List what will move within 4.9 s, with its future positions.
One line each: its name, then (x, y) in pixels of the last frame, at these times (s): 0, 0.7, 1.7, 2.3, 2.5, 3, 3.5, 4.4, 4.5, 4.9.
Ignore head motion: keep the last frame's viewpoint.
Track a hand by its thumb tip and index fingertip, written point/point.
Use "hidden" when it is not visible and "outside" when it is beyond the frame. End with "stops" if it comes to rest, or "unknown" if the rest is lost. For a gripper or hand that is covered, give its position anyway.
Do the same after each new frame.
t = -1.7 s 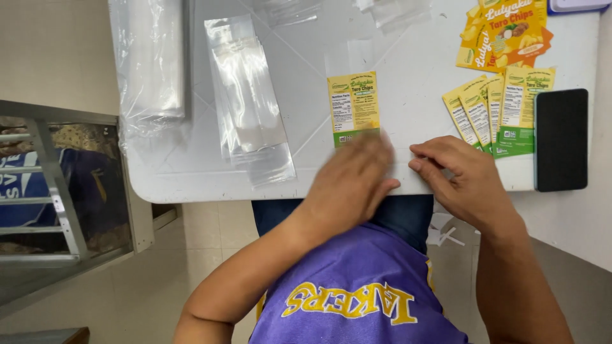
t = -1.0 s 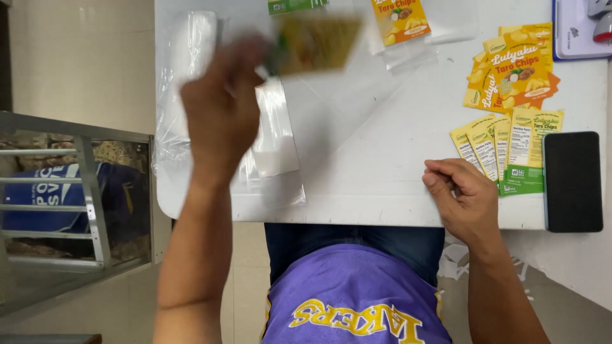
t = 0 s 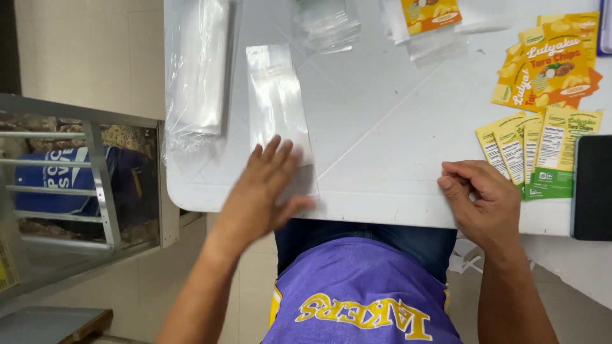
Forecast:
clear plastic bag with white panel: (286, 132) (294, 155) (389, 141) (400, 147) (385, 147) stops
yellow-green taro chips label: (563, 153) (563, 153) (561, 145) (520, 155) (422, 170) (380, 191) (386, 189) (377, 192) (377, 193) (376, 185)
left hand: (311, 204)/(300, 151) (287, 217)/(292, 202) (399, 218)/(389, 190) (417, 224)/(409, 191) (409, 187)/(402, 155) (366, 179)/(360, 178) (367, 180)/(369, 180) (402, 195)/(375, 193) (403, 195)/(376, 193) (403, 188)/(376, 186)
right hand: (442, 179)/(445, 166) (439, 180)/(443, 169) (527, 174)/(553, 163) (526, 174)/(528, 173) (407, 201)/(411, 197) (418, 176)/(421, 155) (422, 183)/(418, 166) (414, 197)/(434, 182) (414, 197)/(436, 182) (417, 190)/(439, 172)

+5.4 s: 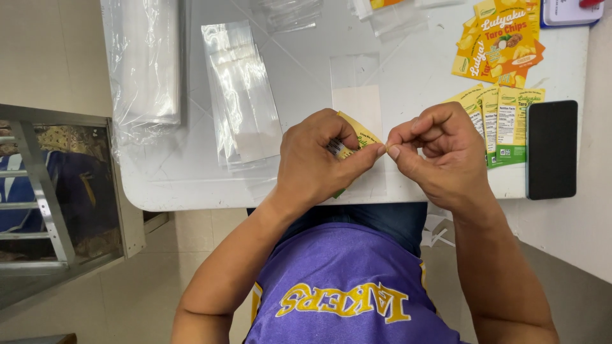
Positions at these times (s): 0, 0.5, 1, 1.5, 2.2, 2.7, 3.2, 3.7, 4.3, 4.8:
yellow-green taro chips label: (352, 143) (354, 137) (357, 139) (367, 120) (370, 104) (373, 104) (366, 107) (367, 111) stops
left hand: (380, 145)/(353, 149) (382, 138)/(353, 145) (384, 138)/(355, 147) (396, 128)/(372, 113) (386, 135)/(391, 139) (385, 136)/(385, 146) (390, 142)/(387, 148) (388, 145)/(387, 153) (382, 147)/(378, 154) (383, 150)/(381, 156)
right hand: (392, 149)/(416, 130) (389, 143)/(417, 130) (392, 143)/(416, 132) (405, 133)/(436, 116) (398, 129)/(425, 126) (399, 134)/(418, 140) (397, 143)/(429, 136) (397, 144)/(436, 135) (392, 150)/(426, 139) (394, 151)/(429, 136)

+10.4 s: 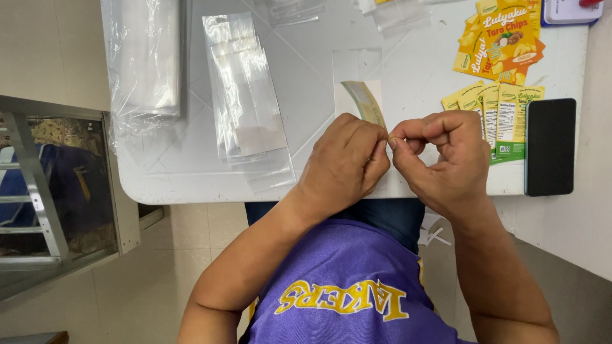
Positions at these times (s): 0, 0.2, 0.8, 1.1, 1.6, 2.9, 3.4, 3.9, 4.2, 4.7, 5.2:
yellow-green taro chips label: (366, 105) (365, 104) (375, 110) (367, 163) (368, 153) (361, 114) stops
left hand: (381, 138)/(383, 141) (383, 139)/(385, 142) (378, 145)/(380, 149) (349, 138)/(353, 139) (363, 148)/(344, 127) (358, 124)/(348, 109) (359, 124)/(348, 105) stops
right hand: (397, 140)/(425, 134) (396, 141)/(429, 136) (409, 130)/(441, 117) (366, 156)/(360, 148) (375, 158)/(361, 161) (373, 123)/(389, 129) (372, 125)/(390, 129) (372, 125)/(389, 130) (373, 125)/(389, 130) (372, 119)/(390, 123) (376, 70)/(380, 75)

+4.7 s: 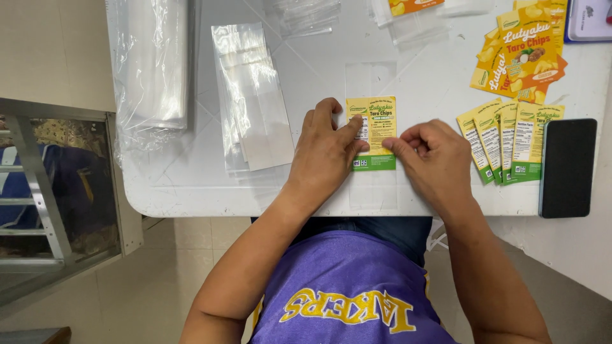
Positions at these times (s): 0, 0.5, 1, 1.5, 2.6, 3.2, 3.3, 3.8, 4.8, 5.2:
clear plastic bag with white panel: (371, 134) (371, 134) (371, 134) (371, 134) (395, 145) (343, 25) outside outside hidden hidden
yellow-green taro chips label: (371, 134) (371, 134) (370, 126) (367, 132) (373, 134) (326, 23) outside outside hidden hidden
white label backing paper: hidden hidden (361, 158) (419, 267) hidden hidden hidden hidden hidden hidden
clear plastic bag with white panel: (263, 132) (263, 132) (263, 132) (263, 132) (263, 132) (263, 132) (263, 132) (263, 132) (271, 154) (340, 142)
left hand: (370, 141)/(359, 117) (367, 141)/(358, 116) (336, 152)/(339, 116) (396, 256)/(408, 252) (394, 227)/(384, 162) (267, 45)/(288, 25) outside (333, 19)/outside (309, 223)/(312, 205) (370, 221)/(366, 210)
right hand: (385, 136)/(403, 140) (391, 86)/(395, 92) (381, 107)/(375, 104) (347, 157)/(378, 104) (399, 130)/(387, 128) (424, 121)/(423, 109) (424, 121)/(421, 110) (412, 124)/(413, 113) (345, 147)/(343, 135) (493, 161)/(532, 129)

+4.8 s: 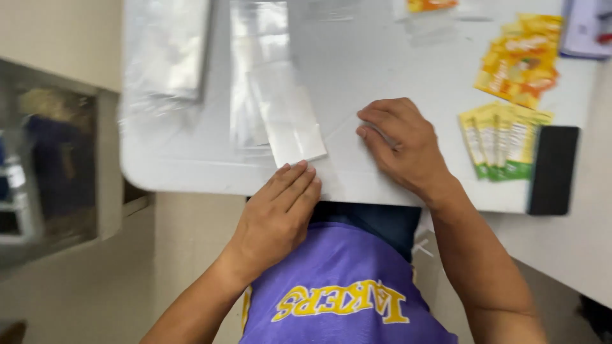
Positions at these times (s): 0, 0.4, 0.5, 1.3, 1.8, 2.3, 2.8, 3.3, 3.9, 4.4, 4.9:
clear plastic bag with white panel: (290, 127) (358, 122) (364, 124) (378, 132) (386, 119) stops
yellow-green taro chips label: (521, 143) (531, 137) (529, 139) (490, 148) (362, 148) (358, 158) (356, 160) (355, 161) (356, 155) (359, 151) (369, 132)
left hand: (321, 199)/(325, 181) (380, 203)/(376, 192) (375, 204)/(374, 198) (387, 204)/(387, 185) (360, 135)/(363, 115) (369, 137)/(367, 134) (382, 136)/(364, 140) (385, 143)/(365, 148) (384, 141)/(365, 149) (382, 140)/(363, 149) (381, 130)/(375, 124)
right hand: (363, 127)/(363, 115) (498, 155)/(536, 128) (487, 165)/(522, 143) (500, 156)/(505, 158) (392, 150)/(406, 130) (387, 136)/(389, 125) (393, 142)/(401, 124) (393, 148)/(406, 131) (390, 147)/(406, 137) (391, 145)/(412, 133) (400, 140)/(431, 126)

